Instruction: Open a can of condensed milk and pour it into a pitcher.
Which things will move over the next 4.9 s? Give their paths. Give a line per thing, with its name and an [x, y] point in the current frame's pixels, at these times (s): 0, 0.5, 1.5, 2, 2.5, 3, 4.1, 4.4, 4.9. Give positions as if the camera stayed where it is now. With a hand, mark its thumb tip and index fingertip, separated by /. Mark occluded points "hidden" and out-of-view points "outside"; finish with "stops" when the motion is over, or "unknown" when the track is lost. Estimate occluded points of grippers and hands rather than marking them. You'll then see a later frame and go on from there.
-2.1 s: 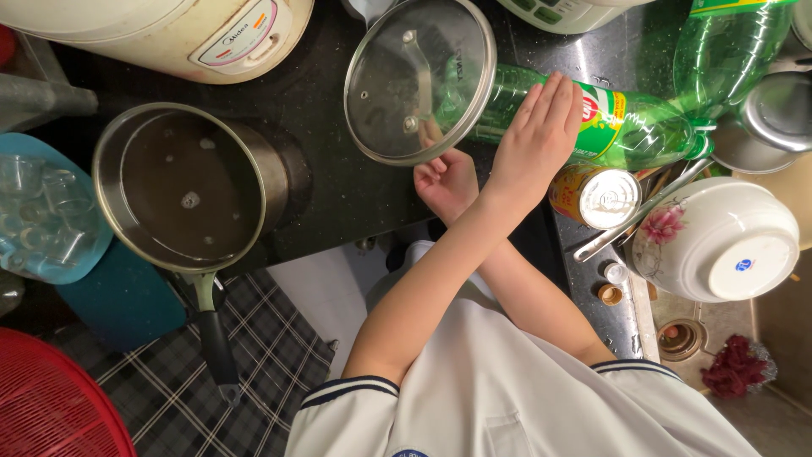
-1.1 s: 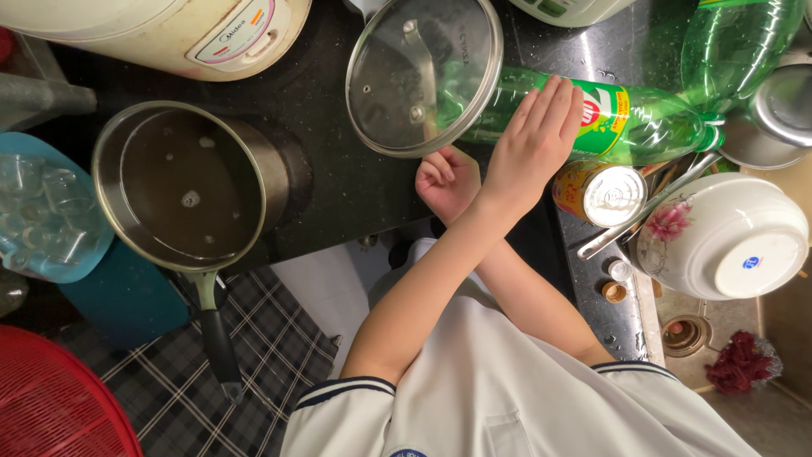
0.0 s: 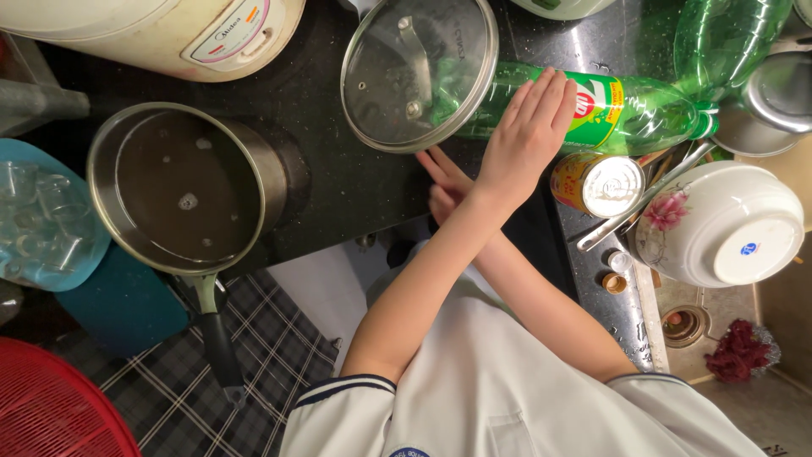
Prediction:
green 7up plastic bottle: [574, 108] [572, 108] [567, 105] [573, 103] [586, 100] [604, 97] [554, 94] stops
steel saucepan with black handle: [183, 189] [183, 189] [183, 189] [183, 189] [183, 189] [183, 189] [183, 189] [183, 189] [185, 215]
left hand: [550, 119]/[567, 79] [550, 121]/[570, 78] [538, 176]/[551, 146] [458, 191]/[461, 171] [421, 206]/[416, 191] [414, 202]/[405, 187] [359, 263]/[345, 258] [217, 377]/[194, 380] [163, 416]/[135, 418]
right hand: [447, 176]/[433, 147] [576, 226]/[565, 208] [561, 137]/[545, 74] [560, 146]/[546, 73] [573, 147]/[563, 65] [595, 145]/[584, 68] [576, 125]/[602, 62] [371, 306]/[358, 299] [212, 334]/[217, 327]

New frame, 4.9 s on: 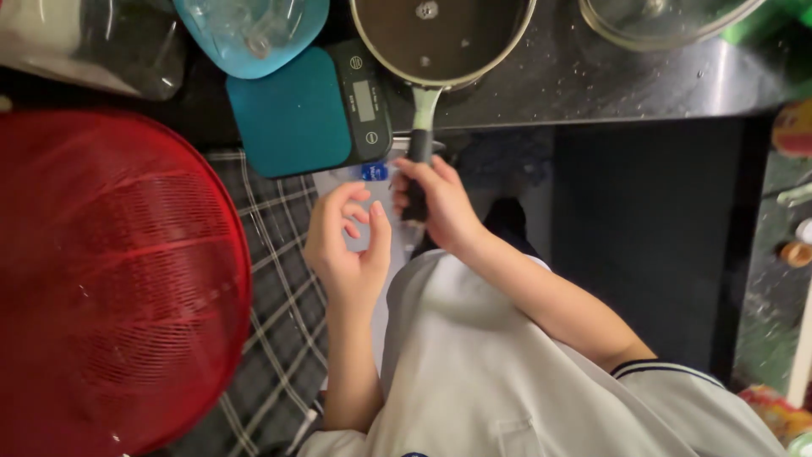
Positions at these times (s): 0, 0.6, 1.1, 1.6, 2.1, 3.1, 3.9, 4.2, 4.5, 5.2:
steel saucepan with black handle: [441, 15] [440, 2] [484, 59] [535, 145] [505, 82] outside outside stops
left hand: [376, 203]/[362, 186] [384, 198]/[375, 179] [406, 183]/[406, 172] [480, 223]/[483, 214] [433, 191]/[436, 179] [433, 179]/[430, 166] [601, 286]/[614, 272] [671, 377]/[687, 374] outside outside
right hand: [406, 160]/[401, 161] [437, 138]/[448, 157] [476, 216]/[481, 228] [506, 292]/[511, 305] [496, 239]/[501, 250] [434, 155]/[441, 164] [569, 255]/[566, 233] [606, 334]/[599, 314] [620, 420]/[612, 399] [609, 452]/[601, 433]

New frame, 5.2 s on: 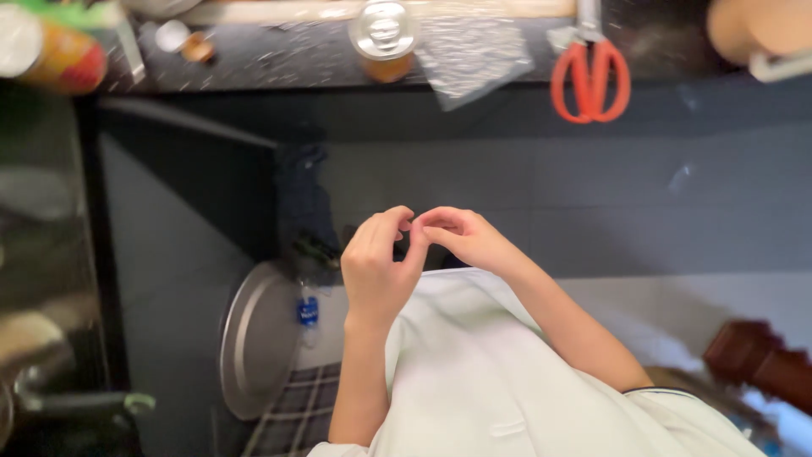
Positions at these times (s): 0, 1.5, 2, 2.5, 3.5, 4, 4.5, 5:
steel saucepan with black handle: [25, 374] [25, 374] [25, 374] [5, 364] [18, 353] [48, 325] [152, 211] [301, 80]
orange condensed milk can: [384, 39] [11, 137] [15, 153] stops
left hand: [417, 223]/[410, 217] [60, 264]/[37, 269] [26, 313]/outside [34, 443]/[6, 456] outside outside [36, 407]/[18, 406] [135, 210]/[125, 202]
right hand: [424, 228]/[416, 225] [33, 176]/outside [42, 205]/[13, 184] [82, 401]/[106, 401] [100, 386]/[111, 375] [155, 372]/[171, 362] [261, 312]/[284, 308] [368, 218]/[393, 224]

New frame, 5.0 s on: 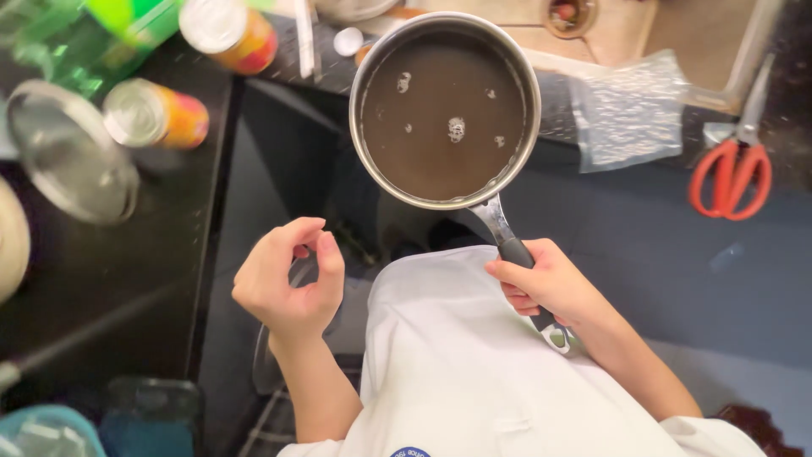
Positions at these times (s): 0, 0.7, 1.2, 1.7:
steel saucepan with black handle: [444, 112] [525, 70] [518, 63] [504, 46]
left hand: [317, 230]/[313, 222] [410, 120]/[407, 109] [319, 123]/[312, 117] [258, 131]/[214, 109]
right hand: [488, 265]/[514, 278] [529, 227]/[550, 242] [527, 219]/[546, 233] [508, 208]/[525, 224]

